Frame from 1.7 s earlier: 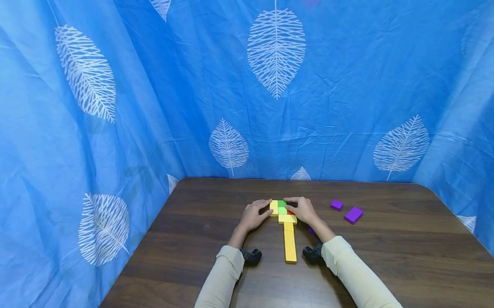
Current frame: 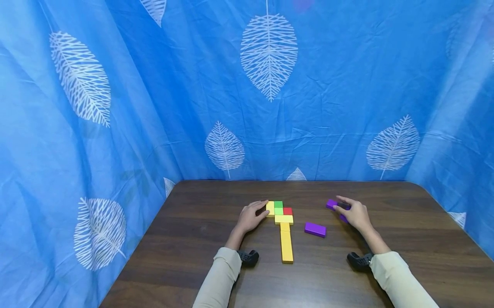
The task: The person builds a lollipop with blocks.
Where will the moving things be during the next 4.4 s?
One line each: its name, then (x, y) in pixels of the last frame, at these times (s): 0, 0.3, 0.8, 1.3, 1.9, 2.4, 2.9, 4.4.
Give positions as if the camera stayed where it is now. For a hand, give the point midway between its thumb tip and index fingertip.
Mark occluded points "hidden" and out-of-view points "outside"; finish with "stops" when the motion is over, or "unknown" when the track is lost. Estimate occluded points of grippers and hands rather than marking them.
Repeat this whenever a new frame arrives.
small purple square block: (332, 204) (331, 203) (332, 204) (327, 195) (301, 190) (289, 201) stops
right hand: (339, 202) (338, 203) (338, 204) (333, 195) (305, 190) (293, 201) (292, 203) (298, 208)

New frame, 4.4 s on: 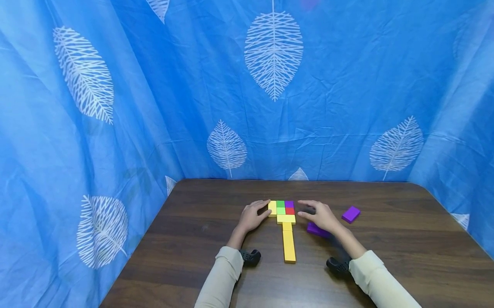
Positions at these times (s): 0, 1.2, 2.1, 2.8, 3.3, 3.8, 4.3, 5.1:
purple rectangular block: (317, 229) (317, 228) (312, 219) (296, 190) (290, 193) (287, 196) stops
right hand: (301, 208) (324, 230) (319, 220) (301, 191) (296, 193) (292, 194) (290, 196) unknown

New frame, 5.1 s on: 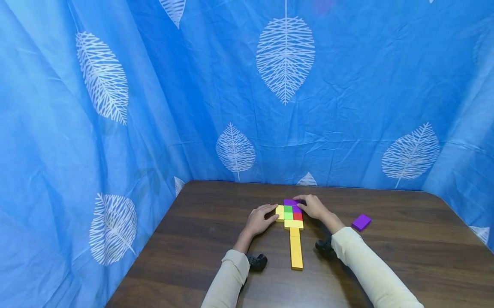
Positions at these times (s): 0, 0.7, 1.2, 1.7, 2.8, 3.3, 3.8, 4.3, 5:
purple rectangular block: (361, 222) (361, 222) (361, 222) (361, 222) (362, 222) (358, 223) (340, 222) (326, 205) (309, 212)

